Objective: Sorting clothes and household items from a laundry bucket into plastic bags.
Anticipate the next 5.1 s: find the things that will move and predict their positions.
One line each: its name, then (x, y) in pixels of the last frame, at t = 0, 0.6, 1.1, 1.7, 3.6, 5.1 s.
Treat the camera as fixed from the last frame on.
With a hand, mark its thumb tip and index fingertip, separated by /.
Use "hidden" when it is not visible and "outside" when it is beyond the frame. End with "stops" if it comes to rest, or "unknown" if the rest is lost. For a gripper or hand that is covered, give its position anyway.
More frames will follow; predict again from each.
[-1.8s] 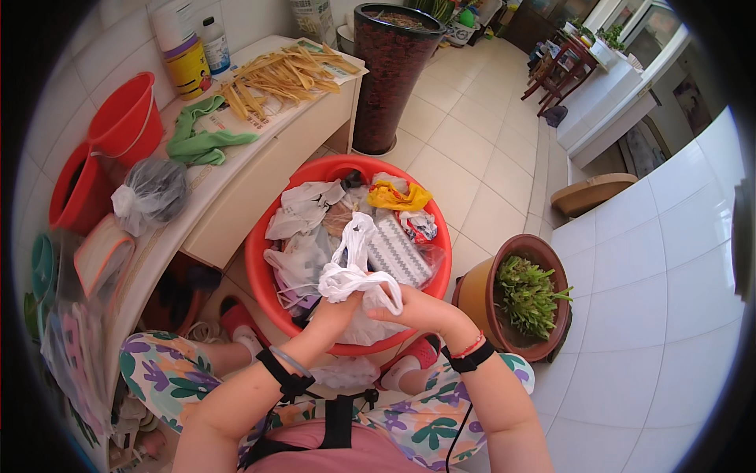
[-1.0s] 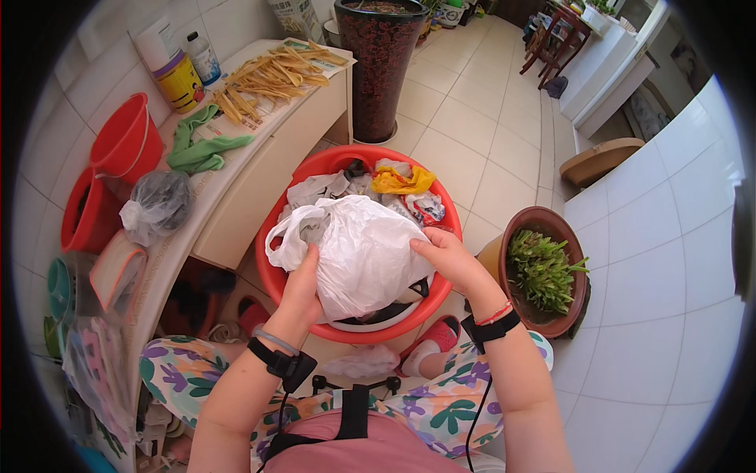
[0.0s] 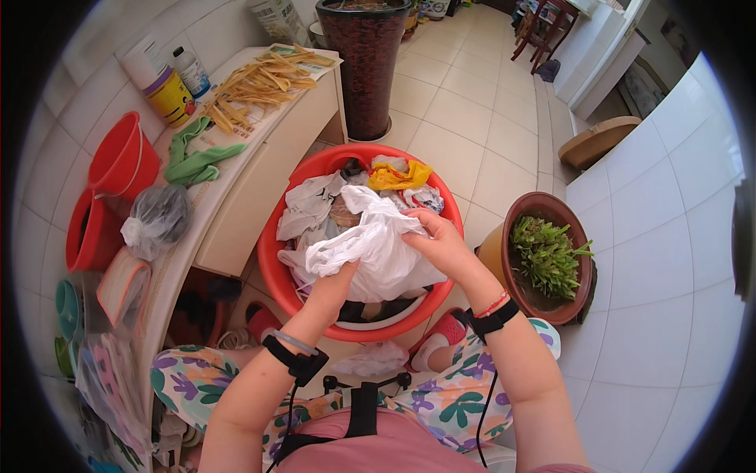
white plastic bag with handles: (376, 251) (376, 266) (375, 267) (381, 263) (392, 257) (387, 261)
left hand: (355, 253)/(353, 239) (325, 305)/(334, 291) (371, 303)/(379, 297) (328, 288)/(323, 269) (387, 282)/(388, 270) (360, 239)/(382, 231)
right hand: (404, 232)/(401, 220) (428, 281)/(414, 282) (412, 294)/(416, 278) (437, 257)/(443, 257) (386, 294)/(378, 265) (408, 237)/(401, 215)

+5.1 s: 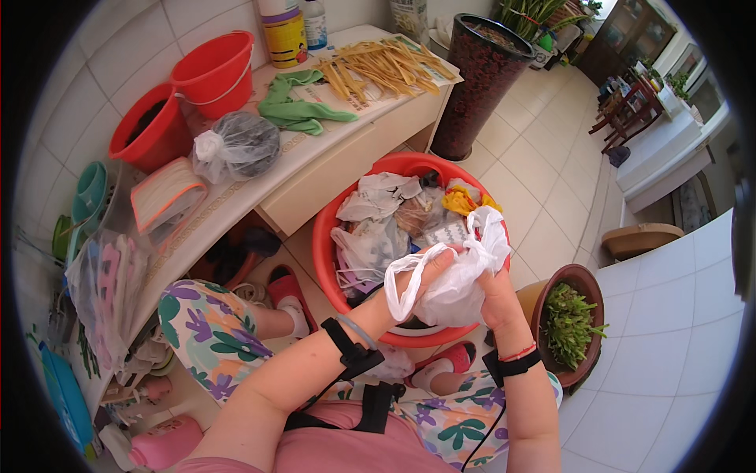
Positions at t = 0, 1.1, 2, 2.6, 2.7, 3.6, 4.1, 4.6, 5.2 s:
white plastic bag with handles: (455, 278) (441, 284) (447, 283) (442, 282) (438, 278) (424, 282) (420, 281) (440, 303) (437, 314)
left hand: (448, 250)/(462, 250) (448, 282)/(451, 264) (437, 269)/(444, 269) (436, 252)/(440, 253) (430, 252)/(434, 250) (440, 287)/(445, 273) (416, 250)/(427, 255) (434, 292)/(433, 275) (436, 276)/(432, 257)
right hand: (480, 263)/(476, 242) (446, 277)/(436, 267) (466, 264)/(459, 254) (447, 273)/(439, 263) (449, 269)/(441, 260) (437, 279)/(430, 270) (427, 291)/(432, 278) (433, 285)/(429, 280) (437, 276)/(428, 275)

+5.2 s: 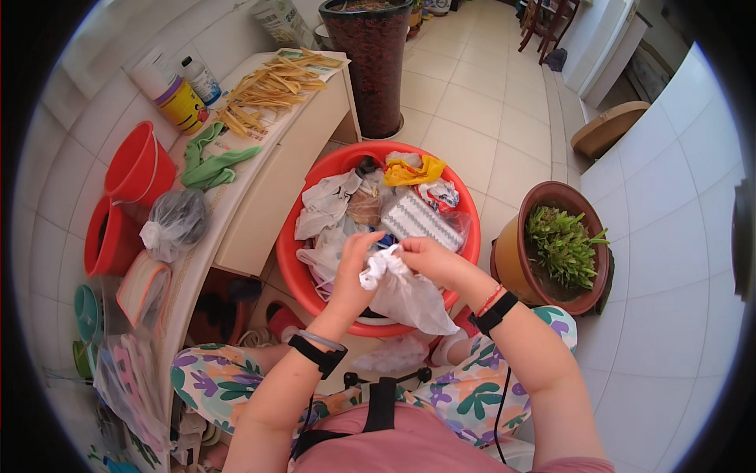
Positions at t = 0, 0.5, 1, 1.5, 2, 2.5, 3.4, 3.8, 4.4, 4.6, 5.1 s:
white plastic bag with handles: (408, 293) (400, 293) (403, 301) (402, 293) (407, 298) (419, 299) (401, 310) (366, 357) (358, 361) stops
purple notched plastic divider strip: hidden hidden hidden hidden hidden hidden hidden (335, 293) (335, 293) (322, 253) (319, 241)
left hand: (388, 258)/(376, 243) (346, 280)/(353, 291) (406, 271)/(403, 263) (380, 263)/(392, 275) (377, 282)/(383, 279) (375, 272)/(371, 267) (363, 303)/(369, 286) (342, 349)/(342, 337) (333, 279)/(327, 270) (341, 279)/(337, 262) (337, 265)/(335, 263)
right hand: (394, 257)/(387, 259) (425, 253)/(434, 252) (384, 272)/(383, 261) (411, 250)/(414, 246) (393, 254)/(383, 255) (389, 275)/(380, 276) (408, 243)/(401, 239) (416, 227)/(411, 224) (415, 240)/(413, 234) (412, 242)/(409, 235) (408, 247)/(404, 237)

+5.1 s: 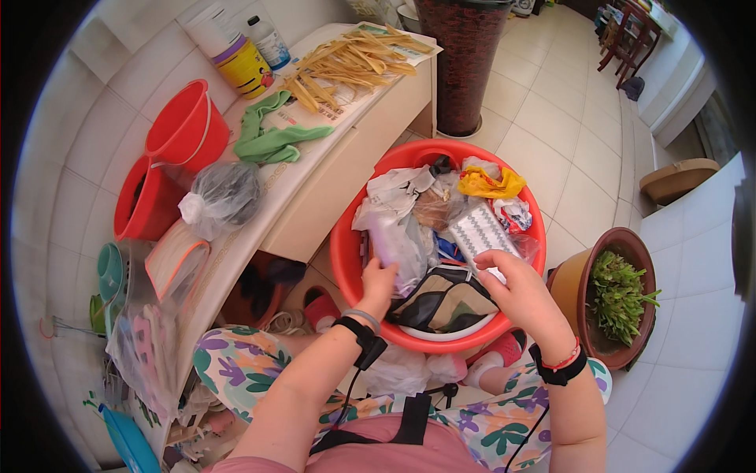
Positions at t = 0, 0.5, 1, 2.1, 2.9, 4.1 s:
purple notched plastic divider strip: (384, 240) (502, 250) (526, 231) (534, 223) (477, 297) (488, 264)
purple notched plastic divider strip: hidden hidden hidden (366, 275) (453, 300) (490, 233)
left hand: (394, 264)/(392, 261) (472, 286)/(471, 270) (383, 257)/(376, 252) (371, 277)/(367, 270) (425, 357)/(432, 344) (477, 306)/(473, 290)
right hand: (486, 277)/(483, 264) (483, 275)/(480, 256) (533, 233)/(523, 225) (515, 228)/(503, 221) (473, 260)/(459, 252) (496, 256)/(474, 255)

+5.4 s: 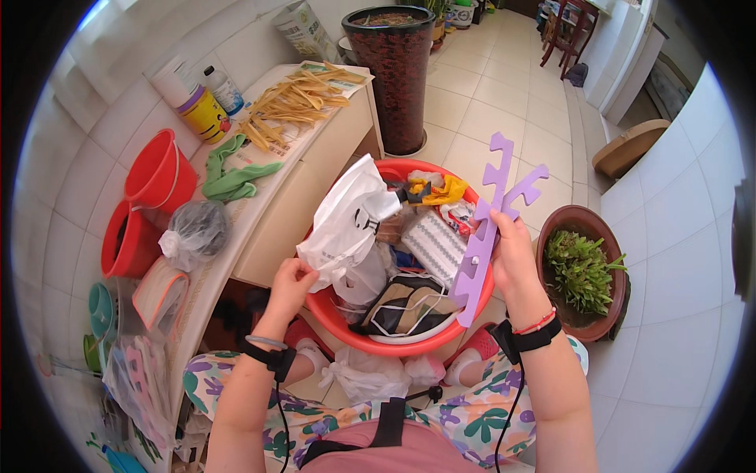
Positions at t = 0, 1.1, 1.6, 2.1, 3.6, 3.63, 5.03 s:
purple notched plastic divider strip: (484, 231) (521, 224) (501, 224) (455, 248) (390, 282) (380, 283) (416, 246)
purple notched plastic divider strip: (496, 225) (543, 218) (517, 220) (471, 244) (381, 279) (368, 282) (403, 247)
white plastic bag with black print: (351, 222) (332, 229) stops
yellow plastic bag: (438, 189) (445, 186) (424, 197) (417, 238) (373, 290) (376, 285) (392, 282)
left hand: (316, 274)/(310, 275) (430, 206)/(438, 197) (417, 201)/(408, 205) (393, 238)/(384, 246) (365, 285)/(368, 278) (364, 286)/(368, 279) (381, 281)/(387, 271)
right hand: (494, 210)/(488, 207) (535, 209)/(530, 203) (486, 214)/(493, 210) (441, 233)/(440, 223) (384, 299)/(384, 283) (381, 303)/(381, 285) (412, 270)/(413, 241)

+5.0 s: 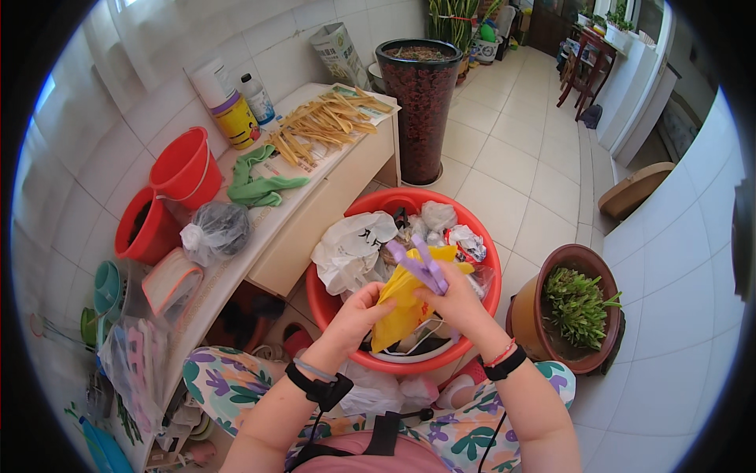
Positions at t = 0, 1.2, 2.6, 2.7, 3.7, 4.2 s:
purple notched plastic divider strip: (428, 270) (437, 274) (471, 266) (459, 269) (422, 321) (410, 308)
purple notched plastic divider strip: (416, 270) (426, 278) (452, 261) (440, 265) (447, 329) (432, 311)
yellow plastic bag: (404, 298) (360, 258) (400, 262) (405, 262) (457, 252) (433, 261)
left hand: (392, 298)/(398, 290) (310, 273)/(317, 263) (362, 251)/(369, 244) (368, 251)/(374, 244) (399, 270)/(408, 258) (382, 260)/(392, 252)
right hand: (422, 291)/(425, 265) (433, 297)/(437, 283) (457, 269)/(480, 245) (446, 279)/(470, 251) (429, 264)/(417, 268) (431, 270)/(425, 260)

